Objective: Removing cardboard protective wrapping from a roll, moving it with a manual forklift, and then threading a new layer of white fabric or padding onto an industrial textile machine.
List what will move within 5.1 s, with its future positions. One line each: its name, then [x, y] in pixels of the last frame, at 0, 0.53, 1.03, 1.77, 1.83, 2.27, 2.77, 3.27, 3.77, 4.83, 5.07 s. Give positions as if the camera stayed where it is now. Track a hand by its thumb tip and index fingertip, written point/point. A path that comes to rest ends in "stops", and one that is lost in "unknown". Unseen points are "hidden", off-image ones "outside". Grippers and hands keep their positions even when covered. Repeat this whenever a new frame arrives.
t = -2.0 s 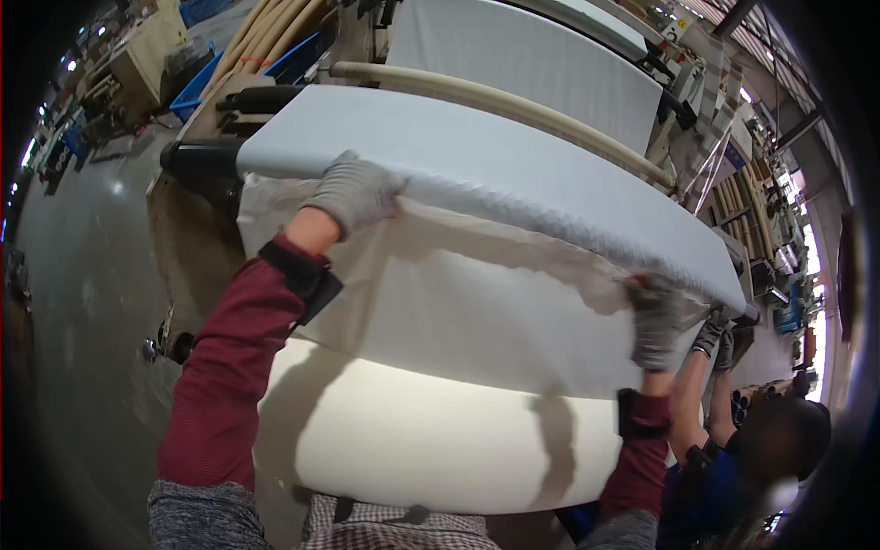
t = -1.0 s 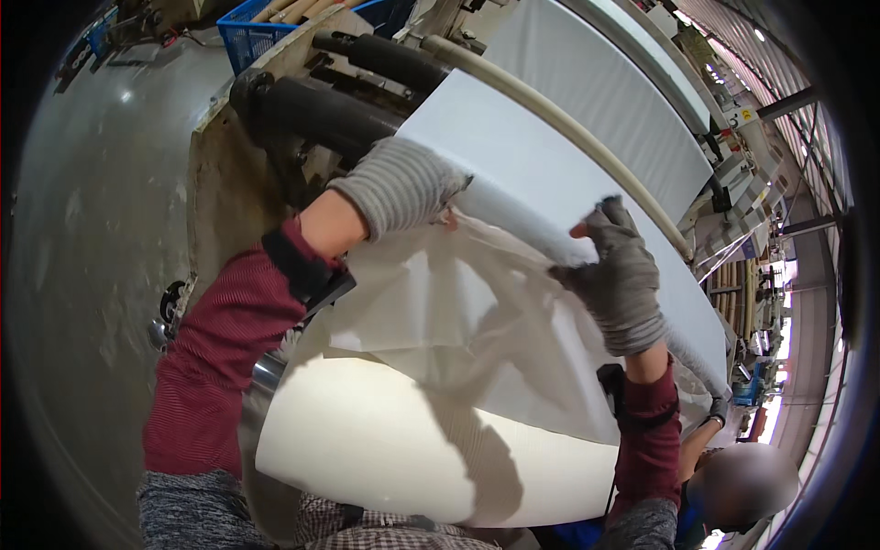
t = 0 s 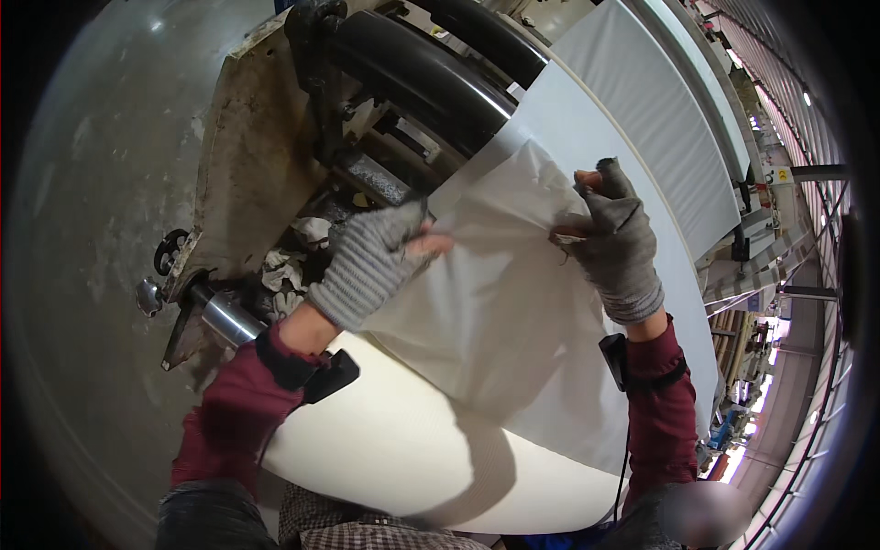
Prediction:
white fabric sheet: [502, 296] [505, 285] [521, 291] [614, 362] [622, 368] [643, 391] [612, 403] [638, 413] [624, 410] [623, 437] [674, 455]
left hand: [440, 256]/[434, 234] [421, 192]/[437, 181] [404, 269]/[412, 272] [387, 326]/[392, 298] [385, 333]/[393, 298] [487, 152]/[480, 166] [442, 131]/[444, 147] [418, 116]/[409, 126] [636, 344]/[660, 322] [634, 274]/[632, 248] [636, 276]/[633, 250]
right hand: [557, 232]/[570, 198] [563, 225]/[587, 201] [580, 216]/[599, 198] [556, 215]/[580, 193] [553, 209]/[577, 188] [544, 172]/[555, 161] [702, 334]/[718, 322] [650, 344]/[675, 330] [647, 340]/[674, 323] [691, 400]/[712, 385] [698, 405]/[713, 407]

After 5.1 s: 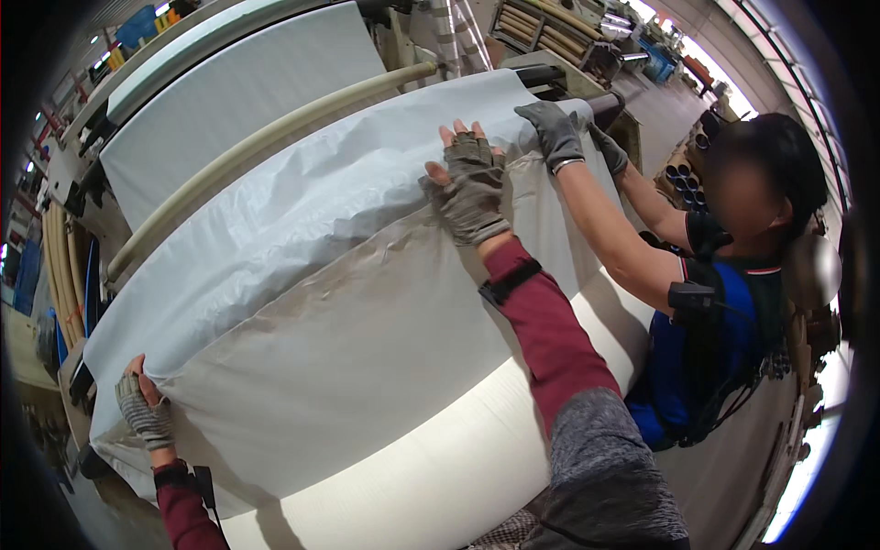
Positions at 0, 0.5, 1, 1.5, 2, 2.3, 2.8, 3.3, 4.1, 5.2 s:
white fabric sheet: [364, 351] [385, 359] [358, 357] [357, 330] [369, 344] [407, 403] [538, 434] stops
large cream fabric roll: [447, 474] [447, 474] [432, 435] [416, 423] [418, 424] [419, 432] [399, 434] [373, 445] [431, 418] [489, 386]
left hand: [143, 377]/[139, 361] [142, 371]/[141, 355] [148, 356]/[141, 338] [124, 331]/[121, 317] [162, 359]/[143, 345] [248, 410]/[221, 383] [502, 471]/[493, 446] [490, 474]/[480, 445] [516, 477]/[514, 446] [509, 416]/[499, 388]
right hand: [424, 172]/[447, 130] [423, 157]/[434, 125] [554, 443]/[565, 421] [531, 468]/[554, 435] [534, 470]/[551, 436] [539, 473]/[553, 440] [593, 452]/[600, 426] [603, 438]/[601, 419] [650, 424]/[657, 409] [628, 377]/[623, 372]

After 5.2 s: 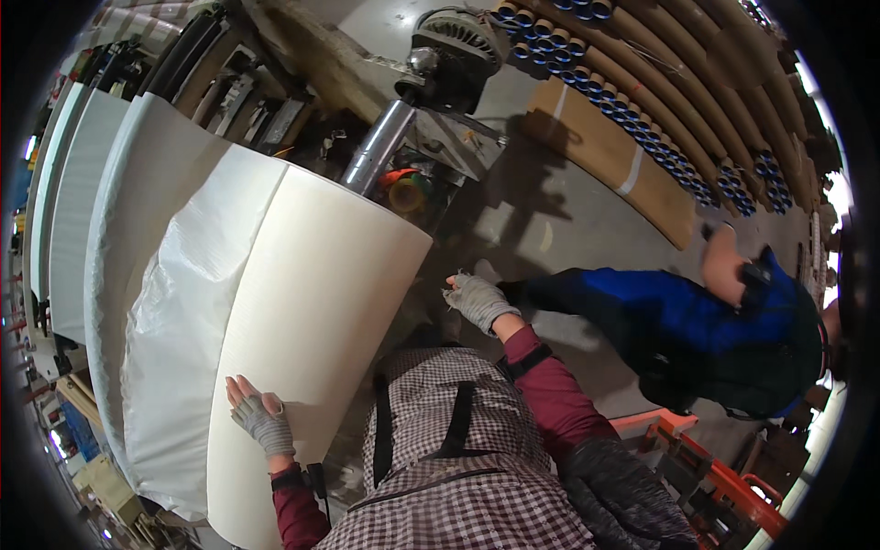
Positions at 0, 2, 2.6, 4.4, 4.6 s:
white fabric sheet: [186, 302] [200, 386] [233, 369] [273, 457] [284, 454]
large cream fabric roll: [309, 337] [270, 351] stops
left hand: [262, 394]/[237, 378] [245, 452]/[240, 418] [150, 479]/[167, 462] [228, 543]/[234, 533] [194, 531]/[199, 535]
right hand: [445, 296]/[450, 283] [241, 289]/[212, 307] [281, 290]/[247, 299] [364, 449]/[361, 435] [380, 440]/[388, 423]

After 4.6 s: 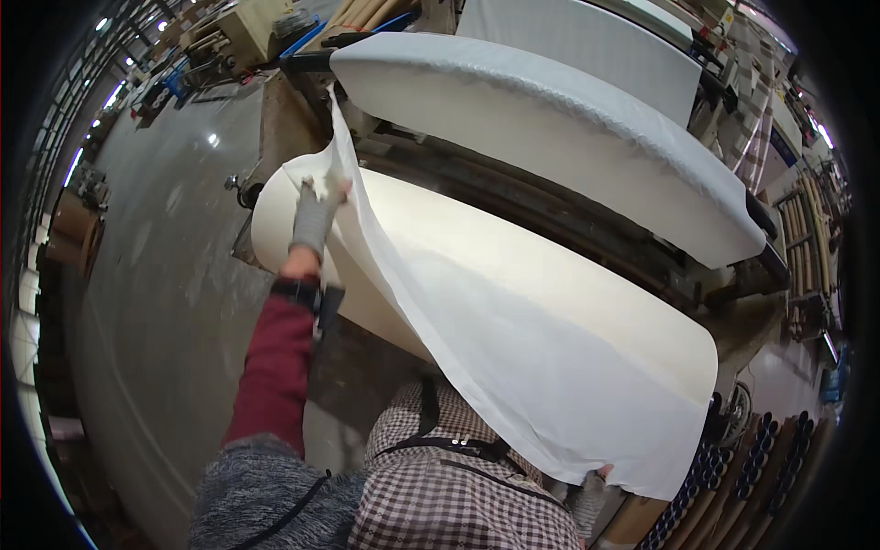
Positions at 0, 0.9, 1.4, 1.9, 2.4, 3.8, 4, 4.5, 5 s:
white fabric sheet: [509, 357] [516, 423] [477, 417] [453, 396] [407, 394] [423, 382] [426, 376] [463, 393] [470, 410]
left hand: [349, 188]/[317, 182] [394, 212]/[381, 204] [291, 267]/[307, 276] [331, 266]/[328, 270] [270, 348]/[269, 341] [303, 381]/[326, 368] [325, 374]/[342, 370] [342, 372]/[349, 383] [358, 376]/[356, 379]
right hand: [593, 466]/[590, 463] [579, 515]/[568, 515] [551, 488]/[542, 495] [562, 475]/[553, 486] [568, 482]/[562, 485] [574, 499]/[574, 495] [560, 494]/[558, 491] [558, 480]/[549, 484] [566, 469]/[557, 472]

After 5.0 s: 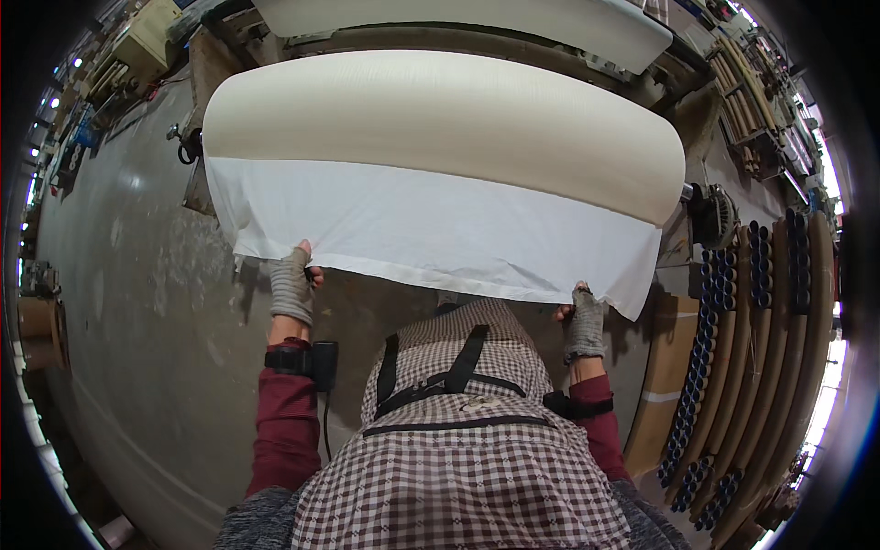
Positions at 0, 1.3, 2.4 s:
white fabric sheet: [440, 231] [538, 238] [537, 251]
left hand: [305, 238]/[306, 250] [498, 274]/[507, 276] [493, 275]/[491, 283]
right hand: [581, 282]/[573, 291] [627, 305]/[595, 299] [653, 291]/[644, 305]

